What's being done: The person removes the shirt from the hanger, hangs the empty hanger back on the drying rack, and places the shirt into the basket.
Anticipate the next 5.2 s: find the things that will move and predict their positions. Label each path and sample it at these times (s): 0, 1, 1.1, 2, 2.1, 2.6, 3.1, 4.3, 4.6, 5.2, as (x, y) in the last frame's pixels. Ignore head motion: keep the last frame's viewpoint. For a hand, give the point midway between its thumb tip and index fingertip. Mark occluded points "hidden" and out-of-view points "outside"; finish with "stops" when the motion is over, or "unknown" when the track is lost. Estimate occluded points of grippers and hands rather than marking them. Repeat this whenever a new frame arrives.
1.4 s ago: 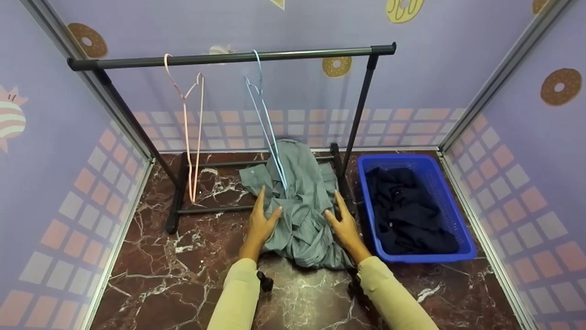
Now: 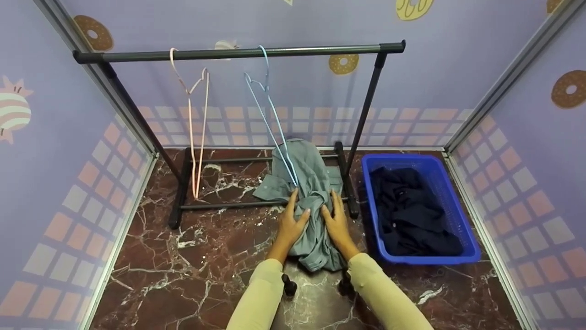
gray-green shirt: (309, 204) (313, 205) (314, 204) (329, 197) (332, 195) (350, 186) (373, 176) (411, 202) (407, 203) (404, 204)
left hand: (300, 195) (308, 195) (308, 194) (323, 187) (326, 185) (348, 174) (374, 167) (403, 196) (390, 201) (348, 192)
right hand: (325, 194) (323, 194) (323, 194) (339, 184) (342, 183) (366, 172) (395, 164) (419, 180) (407, 180) (385, 200)

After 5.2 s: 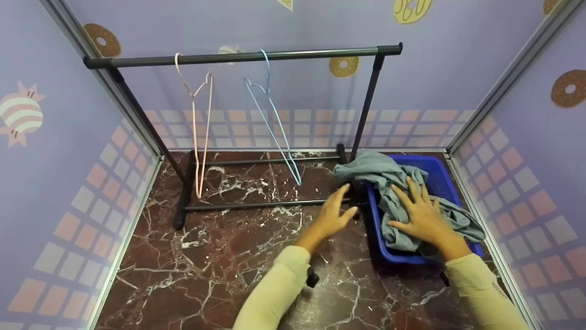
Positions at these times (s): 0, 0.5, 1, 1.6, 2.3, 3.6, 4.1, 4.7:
left hand: (349, 192) (320, 197) (313, 200) (309, 199) (305, 199) (295, 209) stops
right hand: (386, 200) (381, 206) (383, 205) (425, 194) (403, 200) (402, 182) (360, 172) (385, 175)

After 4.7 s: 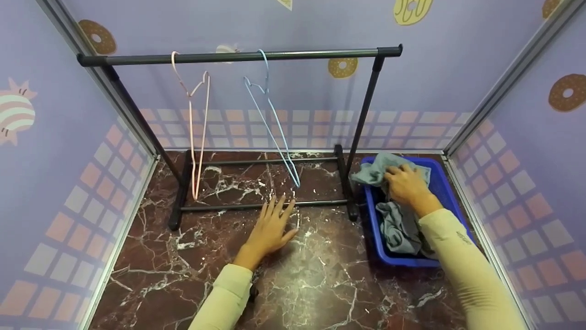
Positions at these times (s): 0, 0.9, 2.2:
right hand: (383, 177) (381, 195) (368, 196)

